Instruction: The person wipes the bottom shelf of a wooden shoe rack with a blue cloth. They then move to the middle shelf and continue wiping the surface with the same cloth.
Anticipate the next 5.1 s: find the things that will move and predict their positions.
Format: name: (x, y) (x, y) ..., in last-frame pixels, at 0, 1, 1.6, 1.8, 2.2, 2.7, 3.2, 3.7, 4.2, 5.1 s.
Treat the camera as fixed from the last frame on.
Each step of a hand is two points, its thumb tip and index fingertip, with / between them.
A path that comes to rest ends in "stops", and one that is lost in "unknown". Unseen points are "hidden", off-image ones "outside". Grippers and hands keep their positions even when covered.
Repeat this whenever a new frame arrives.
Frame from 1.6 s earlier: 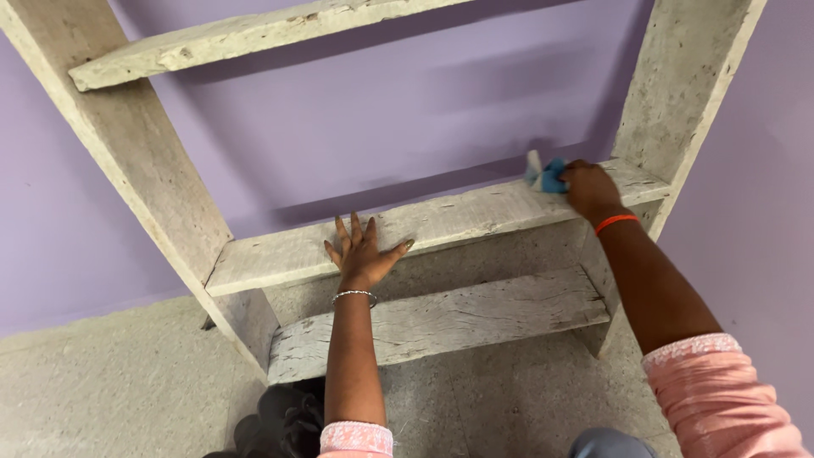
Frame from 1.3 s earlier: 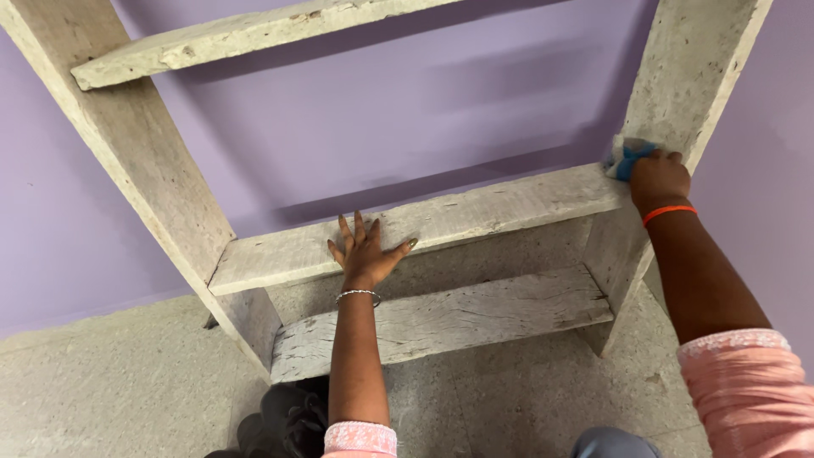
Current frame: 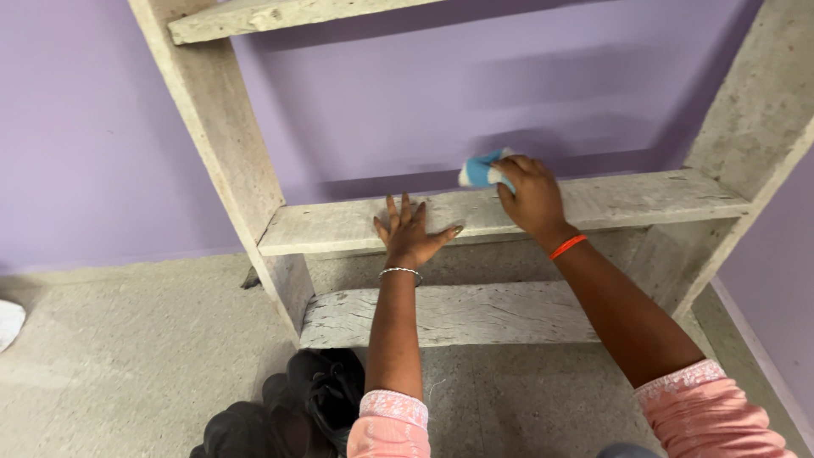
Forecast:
blue and white cloth: (485, 172) (487, 202) (399, 195) (454, 195) (458, 203) (369, 185) (434, 184) (310, 192) (416, 197) (379, 206)
left hand: (456, 230)/(423, 205) (490, 210)/(486, 188) (393, 207)/(393, 191) (449, 209)/(449, 188) (451, 224)/(458, 212) (372, 198)/(371, 192) (423, 199)/(425, 192) (304, 201)/(305, 195) (411, 215)/(413, 211) (358, 238)/(367, 218)
right hand: (499, 186)/(493, 167) (501, 175)/(498, 168) (496, 177)/(498, 179) (492, 179)/(494, 180) (491, 179)/(495, 182) (484, 179)/(492, 187) (478, 184)/(489, 186) (472, 186)/(484, 186) stops

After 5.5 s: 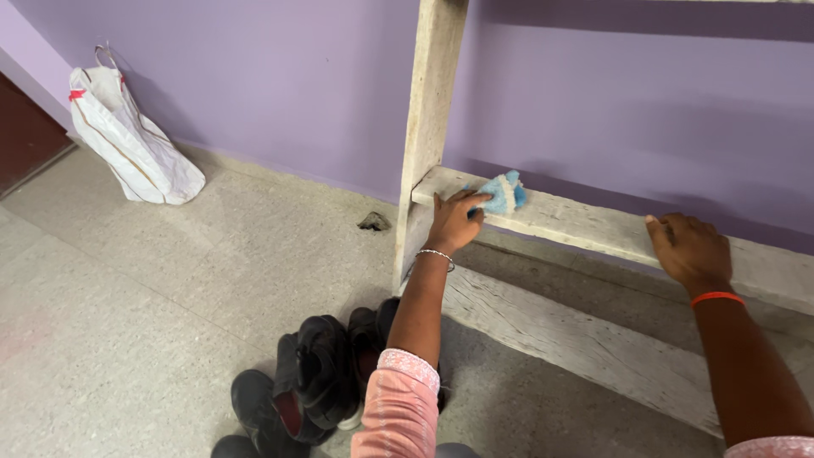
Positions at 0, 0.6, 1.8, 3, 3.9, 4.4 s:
blue and white cloth: (501, 193) (489, 191) (521, 197) (485, 146) (462, 196) (553, 170)
left hand: (481, 212)/(489, 194) (473, 209)/(480, 172) (433, 222)/(439, 178) (438, 233)/(431, 180) (434, 240)/(432, 189) (496, 242)/(499, 193)
right hand: (650, 223)/(663, 227) (498, 208)/(495, 180) (528, 217)/(532, 190) (488, 166)/(492, 148) (469, 214)/(460, 199) (558, 191)/(553, 173)

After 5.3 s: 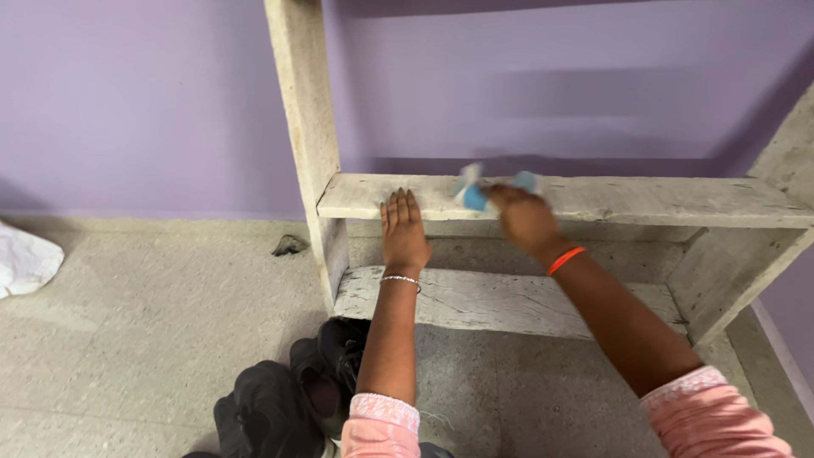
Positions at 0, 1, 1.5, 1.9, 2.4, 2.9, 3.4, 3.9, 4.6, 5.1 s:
blue and white cloth: (483, 191) (608, 184) (643, 179) (647, 171) (724, 188) (758, 194) (597, 189) (593, 183) (506, 163) (468, 197)
left hand: (423, 237)/(408, 188) (585, 215)/(575, 186) (593, 217)/(569, 189) (593, 220)/(570, 187) (596, 223)/(573, 187) (595, 234)/(574, 192) (510, 208)/(476, 177) (483, 218)/(446, 186) (486, 224)/(444, 186) (477, 222)/(449, 170)
right hand: (510, 205)/(488, 188) (610, 208)/(602, 193) (663, 200)/(657, 193) (652, 199)/(632, 188) (757, 199)/(758, 197) (753, 218)/(751, 212) (605, 217)/(588, 204) (610, 198)/(606, 179) (524, 182)/(526, 162) (478, 214)/(472, 190)

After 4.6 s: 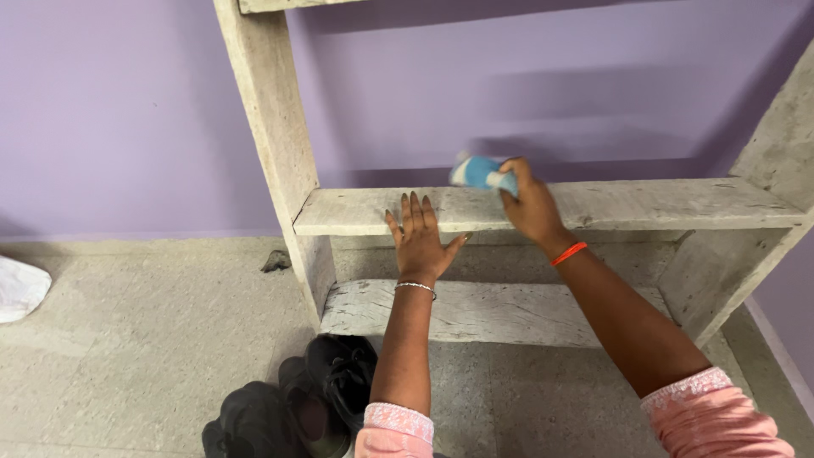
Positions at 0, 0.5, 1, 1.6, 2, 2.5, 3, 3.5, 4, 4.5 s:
blue and white cloth: (482, 173) (446, 208) (457, 215) (398, 213) (412, 198) (399, 197) (391, 194) (336, 190) (365, 195) (320, 191)
left hand: (467, 234)/(424, 198) (457, 232)/(426, 182) (451, 228)/(448, 207) (385, 223)/(385, 217) (409, 214)/(408, 198) (425, 219)/(422, 210) (382, 215)/(382, 214) (335, 200)/(332, 196) (344, 210)/(355, 195) (316, 216)/(313, 215)
right hand: (501, 191)/(502, 171) (457, 224)/(450, 201) (473, 168)/(469, 176) (463, 175)/(466, 191) (453, 179)/(463, 201) (421, 187)/(432, 176) (420, 186)/(433, 182) (414, 188)/(431, 184) (414, 190)/(432, 187) (415, 189)/(434, 190)

